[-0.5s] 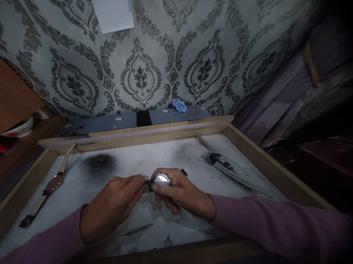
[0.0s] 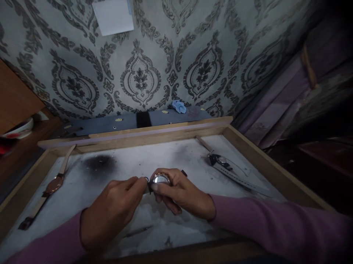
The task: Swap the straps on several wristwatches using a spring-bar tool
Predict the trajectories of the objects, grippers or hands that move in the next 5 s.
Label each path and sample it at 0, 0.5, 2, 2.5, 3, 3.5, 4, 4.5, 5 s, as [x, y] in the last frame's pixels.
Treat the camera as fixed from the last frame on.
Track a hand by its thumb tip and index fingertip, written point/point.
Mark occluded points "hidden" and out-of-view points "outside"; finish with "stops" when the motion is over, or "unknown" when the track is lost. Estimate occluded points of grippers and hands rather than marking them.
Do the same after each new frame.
black watch strap piece: hidden hidden [137, 168] [137, 175] [136, 175] [135, 172] [136, 173] [144, 171] [147, 175]
left hand: [143, 187]/[144, 197] [137, 192]/[149, 186] [134, 175]/[133, 182] [152, 183]/[147, 188] [152, 185]/[146, 190] [149, 179]/[142, 184] [150, 181]/[144, 187] [140, 177]/[150, 173] [143, 180]/[150, 187]
right hand: [149, 188]/[156, 190] [150, 187]/[155, 191] [150, 185]/[158, 189] [149, 186]/[157, 189] [149, 189]/[153, 193] [153, 171]/[153, 186] [149, 184]/[155, 187] stops

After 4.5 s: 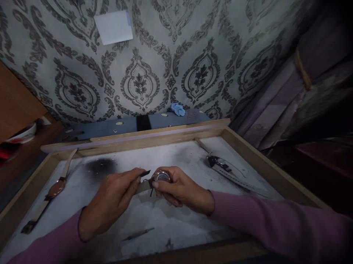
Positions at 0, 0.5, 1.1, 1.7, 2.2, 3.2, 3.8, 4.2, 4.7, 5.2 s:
black watch strap piece: [144, 174] [147, 178] [149, 178] [150, 180] hidden hidden hidden hidden hidden hidden
left hand: [140, 179]/[150, 175] [143, 183]/[150, 189] [149, 196]/[149, 185] [146, 191]/[147, 188] [147, 190]/[149, 188] [141, 185]/[147, 190] [141, 185]/[145, 186] [149, 193]/[146, 188] [150, 192]/[150, 190] [152, 192]/[150, 187]
right hand: [150, 185]/[157, 186] [150, 188]/[158, 187] [151, 185]/[159, 187] [151, 184]/[161, 188] [152, 185]/[160, 190] [150, 191]/[158, 193] [150, 187]/[159, 192] [151, 186]/[159, 189] stops

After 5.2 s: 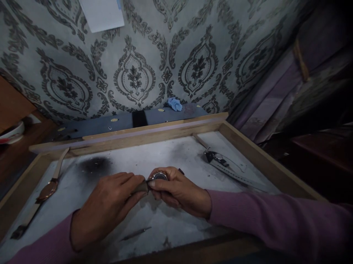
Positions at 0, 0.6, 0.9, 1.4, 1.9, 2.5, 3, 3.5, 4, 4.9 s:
left hand: [147, 192]/[146, 186] [143, 188]/[144, 189] [144, 188]/[146, 189] [143, 192]/[146, 191] [144, 189]/[145, 195] [141, 182]/[141, 195] [142, 182]/[142, 196] [140, 183]/[143, 195] [140, 183]/[140, 195] [139, 182]/[139, 195]
right hand: [148, 183]/[153, 187] [147, 181]/[154, 186] [148, 181]/[154, 186] [145, 190]/[153, 193] stops

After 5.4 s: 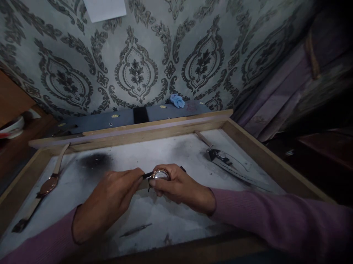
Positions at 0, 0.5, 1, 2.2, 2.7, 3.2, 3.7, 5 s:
round metal wristwatch with beige-lined strap: [161, 175] [161, 175] [169, 156] [164, 172] [162, 177] stops
black watch strap piece: [147, 175] [137, 165] [128, 173] hidden hidden [131, 170] stops
metal spring-bar tool: [136, 230] [136, 230] [136, 230] [140, 174] [138, 176] [137, 179] stops
left hand: [140, 179]/[142, 188] [133, 169]/[133, 176] [121, 168]/[122, 172] [137, 173]/[141, 179] [141, 174]/[141, 185] [142, 178]/[142, 190] [143, 179]/[143, 189] [142, 181]/[144, 188]
right hand: [147, 183]/[157, 187] [148, 182]/[156, 186] [156, 159]/[164, 165] [151, 180]/[160, 184] [148, 187]/[159, 190] [147, 185]/[156, 188] [148, 185]/[157, 189] [147, 189]/[157, 192]

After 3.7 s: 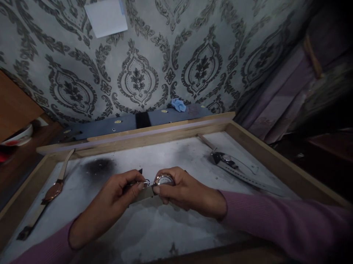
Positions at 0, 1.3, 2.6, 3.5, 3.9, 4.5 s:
metal spring-bar tool: [140, 183] [140, 185] [144, 192] [145, 191] [145, 190] [145, 187]
left hand: [146, 184]/[146, 194] [145, 186]/[147, 193] [145, 192]/[145, 204] [144, 190]/[148, 198] [146, 193]/[147, 199] [142, 189]/[147, 193]

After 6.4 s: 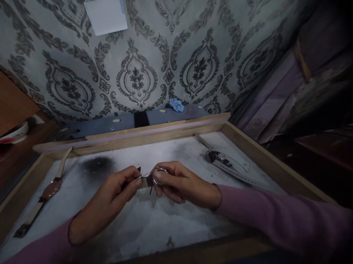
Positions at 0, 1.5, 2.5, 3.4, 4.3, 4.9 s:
round metal wristwatch with beige-lined strap: [160, 176] [173, 146] [181, 134] [175, 158] [166, 161] [161, 166]
metal spring-bar tool: [140, 177] hidden [123, 179] hidden hidden hidden
brown and beige strap piece with buckle: [180, 173] [180, 173] [172, 174] [157, 177] [156, 183] [162, 196]
left hand: [143, 180]/[139, 193] [122, 169]/[124, 173] [177, 182]/[174, 179] [164, 178]/[157, 178] [161, 185]/[152, 183] [156, 190]/[171, 193]
right hand: [152, 172]/[156, 186] [166, 150]/[172, 149] [172, 139]/[179, 139] [166, 162]/[173, 163] [155, 173]/[163, 167] [158, 181]/[159, 173]

